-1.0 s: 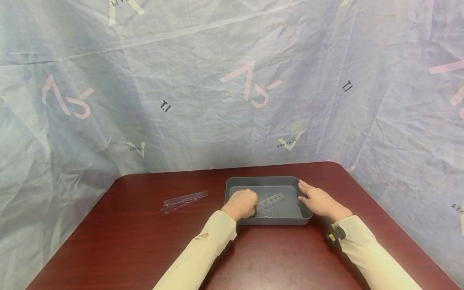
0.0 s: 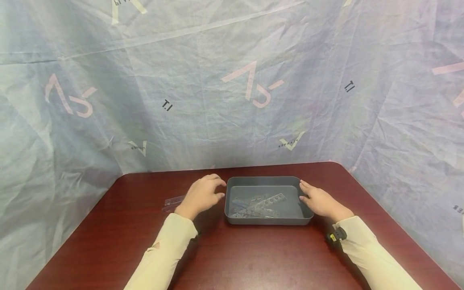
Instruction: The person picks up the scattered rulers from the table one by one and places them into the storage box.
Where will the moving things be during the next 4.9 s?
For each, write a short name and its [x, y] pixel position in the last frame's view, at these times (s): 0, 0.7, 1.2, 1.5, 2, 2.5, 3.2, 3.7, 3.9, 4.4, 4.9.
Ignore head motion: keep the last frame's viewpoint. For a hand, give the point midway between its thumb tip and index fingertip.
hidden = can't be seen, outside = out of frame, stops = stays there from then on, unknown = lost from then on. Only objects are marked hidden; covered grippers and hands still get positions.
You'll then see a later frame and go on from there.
left hand: [225, 191] [183, 188] [178, 198] [177, 200] [177, 204] stops

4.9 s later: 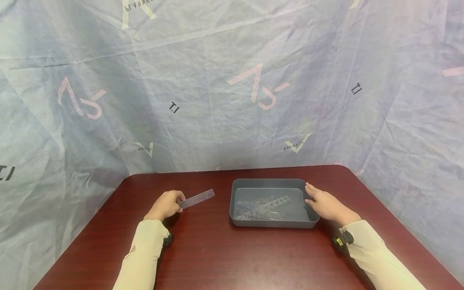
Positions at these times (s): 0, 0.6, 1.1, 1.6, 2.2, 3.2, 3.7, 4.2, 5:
clear plastic ruler: [194, 201] [196, 201] [199, 193] [216, 184] [242, 200] [251, 211] [254, 212] [259, 213] [260, 214]
left hand: [182, 206] [182, 204] [182, 195] [198, 184] [225, 193] [235, 206] [238, 208] [242, 213] [241, 216]

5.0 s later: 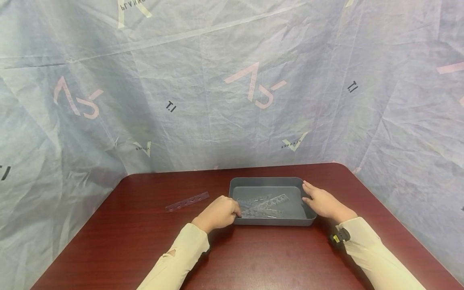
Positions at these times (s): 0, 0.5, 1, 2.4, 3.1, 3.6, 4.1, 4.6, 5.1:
clear purple stencil ruler: [187, 202] [187, 202] [187, 202] [188, 201] [189, 201] [189, 201] [192, 202] [199, 196] [216, 183]
left hand: [239, 214] [237, 207] [203, 186] [179, 206] [179, 205] [180, 206] [182, 201] [187, 191] [201, 181]

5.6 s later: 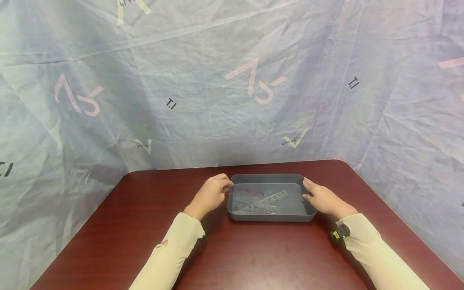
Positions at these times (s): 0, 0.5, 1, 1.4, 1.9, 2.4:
clear purple stencil ruler: [244, 192] [257, 205] [261, 209] stops
left hand: [230, 188] [239, 199] [244, 208] stops

